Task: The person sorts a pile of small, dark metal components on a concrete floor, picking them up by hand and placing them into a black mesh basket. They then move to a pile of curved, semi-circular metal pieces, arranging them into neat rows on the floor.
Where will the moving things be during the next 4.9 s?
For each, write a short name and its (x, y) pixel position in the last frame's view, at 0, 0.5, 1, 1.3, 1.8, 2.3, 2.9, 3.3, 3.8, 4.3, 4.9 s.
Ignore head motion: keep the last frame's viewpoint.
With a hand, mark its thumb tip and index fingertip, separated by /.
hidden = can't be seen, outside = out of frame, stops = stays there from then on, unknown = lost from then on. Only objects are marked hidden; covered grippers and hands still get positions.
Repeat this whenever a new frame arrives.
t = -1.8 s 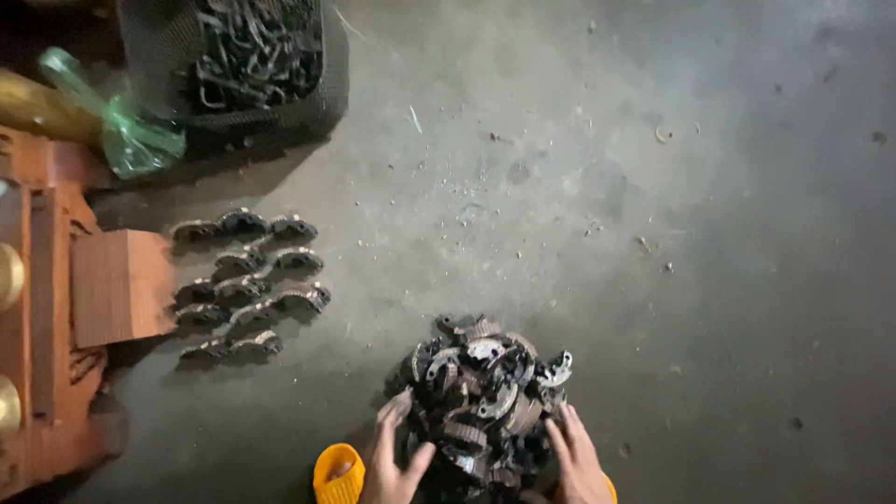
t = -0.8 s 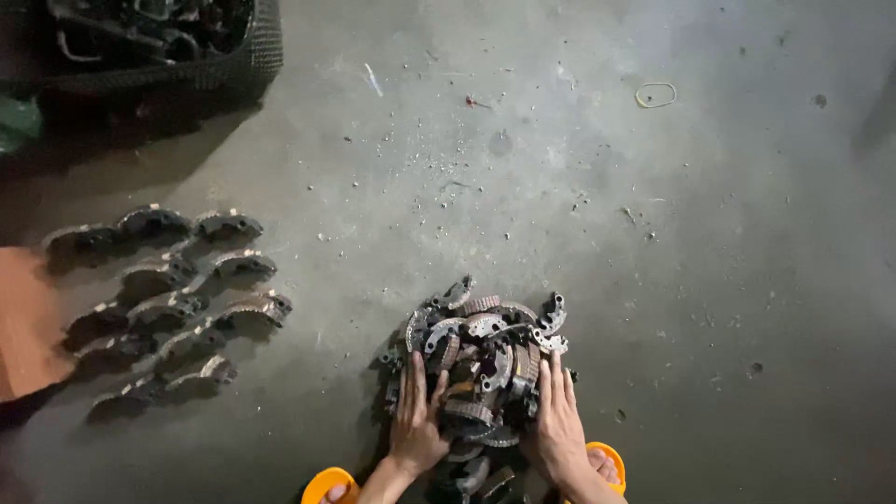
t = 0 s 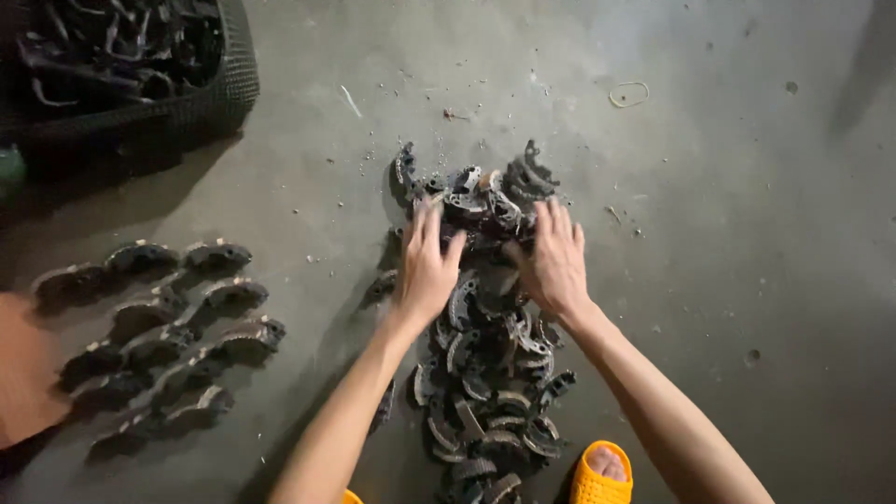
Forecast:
pile of curved metal shoes: (483, 301) (485, 309) (486, 310) (478, 315) (477, 298) (481, 253) (482, 243) (482, 230) (479, 259) (483, 234) (484, 226)
dark curved metal shoe: (384, 406) (384, 406) (384, 406) (384, 406) (384, 406) (384, 406) (385, 377) (386, 360) (459, 301) hidden hidden
grey curved metal shoe: hidden hidden hidden hidden hidden (600, 251) (615, 230) stops
left hand: (467, 231)/(445, 202) outside/(482, 454) (458, 439)/(460, 393) (480, 448)/(461, 384) (490, 425)/(470, 369) (497, 337)/(476, 292) (439, 351)/(398, 308) (403, 375)/(379, 354) (453, 333)/(436, 303) (492, 358)/(481, 309) (493, 328)/(464, 270)
right hand: (504, 250)/(539, 202) outside/(477, 489) (506, 446)/(499, 416) (507, 465)/(524, 408) (519, 438)/(526, 401) (537, 345)/(539, 306) (552, 324)/(546, 270) (509, 337)/(489, 288) (520, 281)/(528, 259) (520, 327)/(549, 277) (500, 314)/(524, 259)

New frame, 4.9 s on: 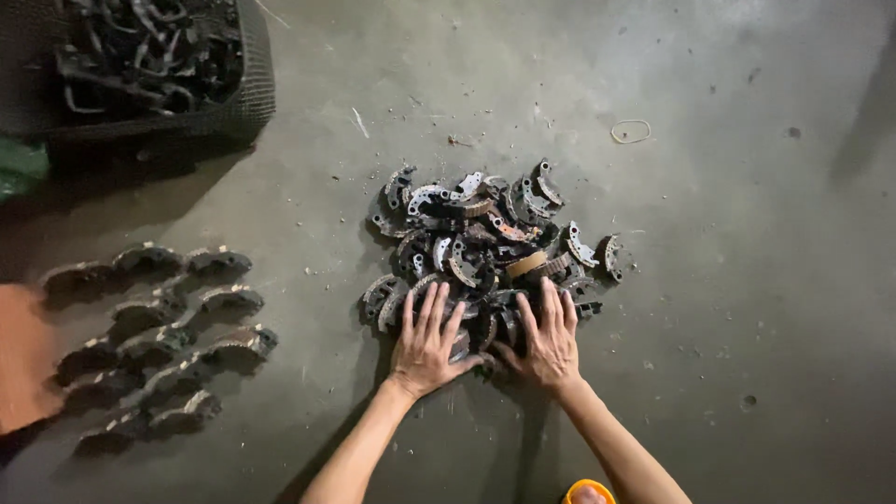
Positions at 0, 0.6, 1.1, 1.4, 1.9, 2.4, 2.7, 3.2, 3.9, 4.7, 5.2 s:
pile of curved metal shoes: (483, 259) (486, 214) (479, 186) stops
dark curved metal shoe: (491, 364) (491, 364) (491, 364) (471, 385) (575, 275) hidden hidden hidden hidden hidden hidden
dark curved metal shoe: hidden (377, 289) (370, 300) (366, 306) (407, 281) (439, 409) (468, 440) (442, 423) (440, 414) (445, 427) (435, 430)
grey curved metal shoe: (610, 258) (610, 258) (610, 258) (610, 258) (610, 258) (610, 258) (610, 258) (610, 258) (623, 274) (688, 327) (632, 254)
left hand: (486, 361)/(460, 303) (491, 292)/(478, 253) (440, 293)/(419, 256) (379, 313)/(357, 298) (428, 287)/(423, 270) (455, 409)/(453, 395) (478, 445)/(476, 430) (449, 425)/(449, 421) (447, 412)/(447, 408) (449, 427)/(451, 424) (442, 433)/(443, 427)
right hand: (494, 346)/(520, 294) (501, 295)/(514, 246) (506, 325)/(521, 290) (494, 403)/(491, 376) (571, 298)/(578, 286) (580, 379)/(580, 363) (606, 382)/(602, 369) (609, 378)/(607, 365) (618, 292)/(629, 273) (697, 316)/(701, 309) (832, 294)/(841, 280)

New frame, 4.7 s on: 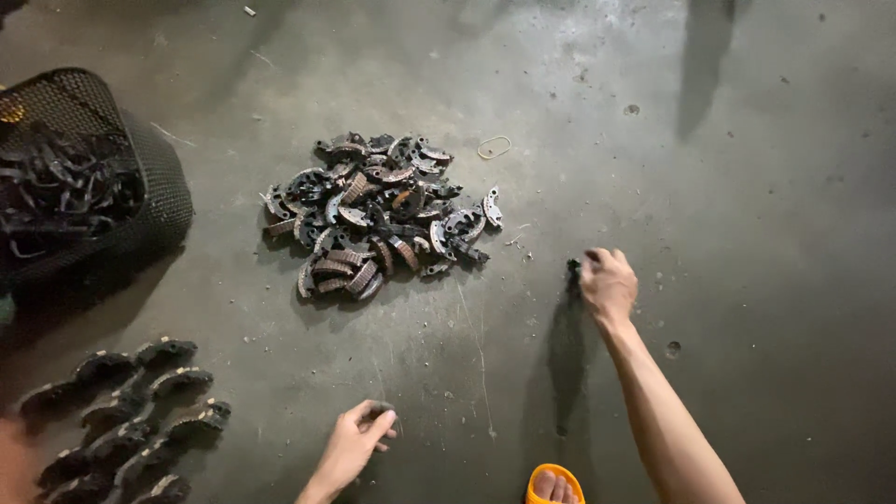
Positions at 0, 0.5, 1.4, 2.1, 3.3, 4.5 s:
dark curved metal shoe: (378, 413) (370, 418) (353, 440) (401, 421) (325, 371) (337, 347)
grey curved metal shoe: (578, 269) (515, 222) stops
long curved metal shoe: hidden hidden hidden hidden (364, 236) (365, 331)
left hand: (390, 418)/(396, 419) (384, 425)/(389, 423) (364, 443)/(370, 441) (414, 428)/(418, 429) (334, 368)/(338, 370) (355, 340)/(326, 334)
right hand: (587, 259)/(590, 253) (659, 196)/(673, 187) (531, 266)/(535, 257) (475, 251)/(471, 240) (359, 254)/(375, 259) (376, 336)/(381, 322)

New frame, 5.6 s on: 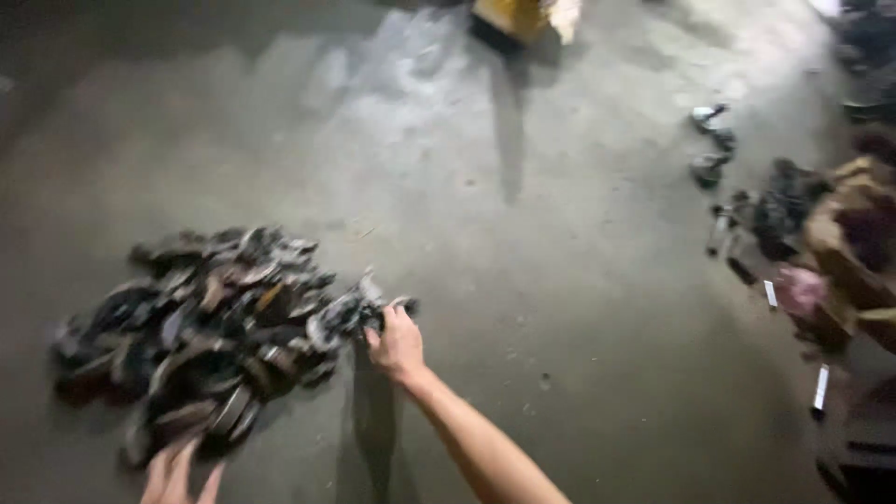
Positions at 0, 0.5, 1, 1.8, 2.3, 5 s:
silver curved metal shoe: (368, 287) (368, 287) (368, 287) (368, 287) (368, 287) (310, 446)
right hand: (370, 332)/(381, 316) (382, 311)/(384, 308) (421, 356)/(425, 358) (437, 329)/(443, 325) (408, 288)/(389, 264) (317, 461)/(314, 438)

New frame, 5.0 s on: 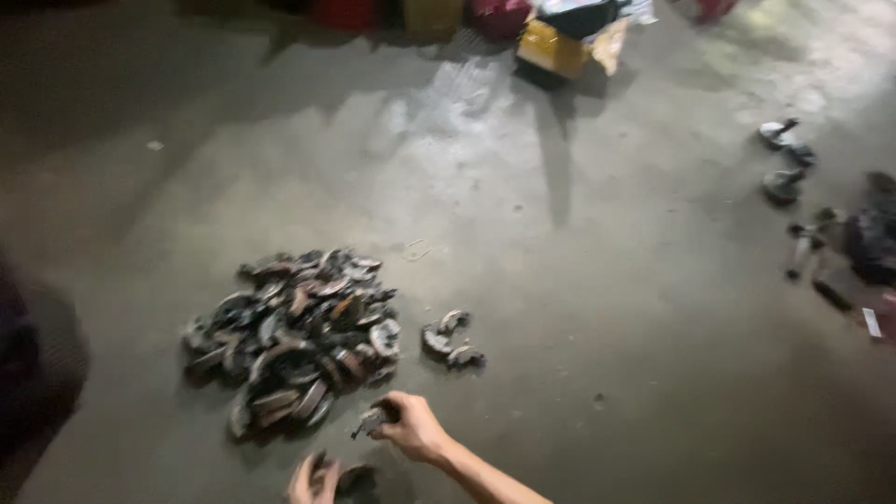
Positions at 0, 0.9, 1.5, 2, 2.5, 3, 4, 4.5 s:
grey curved metal shoe: (454, 321) (454, 321) (454, 321) (432, 302) (453, 303) stops
silver curved metal shoe: (372, 419) (354, 432) (320, 465) stops
grey curved metal shoe: hidden (353, 335) (353, 335) (353, 335) (386, 366) (311, 450) stops
left hand: (337, 466)/(328, 458) (340, 472)/(318, 442) (329, 486)/(313, 445) (327, 492)/(310, 450) (327, 499)/(308, 456) (327, 497)/(309, 457) (311, 466)/(286, 433) (281, 391)/(272, 366)
right hand: (378, 436)/(376, 416) (359, 434)/(358, 424) (403, 365)/(396, 359) (440, 316)/(440, 308) (413, 365)/(412, 354) (436, 369)/(422, 350) (359, 408)/(354, 403) (323, 368)/(306, 360)

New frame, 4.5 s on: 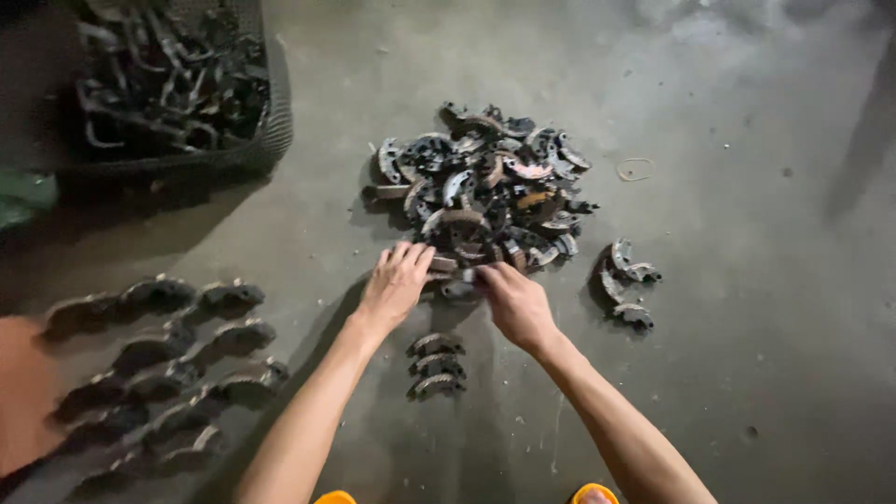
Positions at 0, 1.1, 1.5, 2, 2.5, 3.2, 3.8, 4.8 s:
dark curved metal shoe: (469, 277) (511, 341) (483, 378) (497, 385) stops
dark curved metal shoe: hidden (464, 303) (464, 303) (460, 304) (506, 308) (493, 346) (499, 365) (499, 365)
grey curved metal shoe: hidden (404, 271) (404, 271) (404, 271) (404, 271) (404, 271) (413, 276) (501, 345)
left hand: (429, 276)/(431, 248) (437, 370)/(433, 325) (432, 393)/(438, 335) (434, 303)/(431, 280) (424, 304)/(423, 299) (405, 313)/(403, 304) (403, 285)/(396, 263) (447, 250)/(420, 223)
right hand: (489, 284)/(477, 270) (512, 358)/(512, 331) (501, 385)/(482, 374) (476, 318)/(473, 301) (495, 307)/(505, 278) (498, 373)/(490, 336) (509, 341)/(512, 319) (517, 330)/(515, 324)

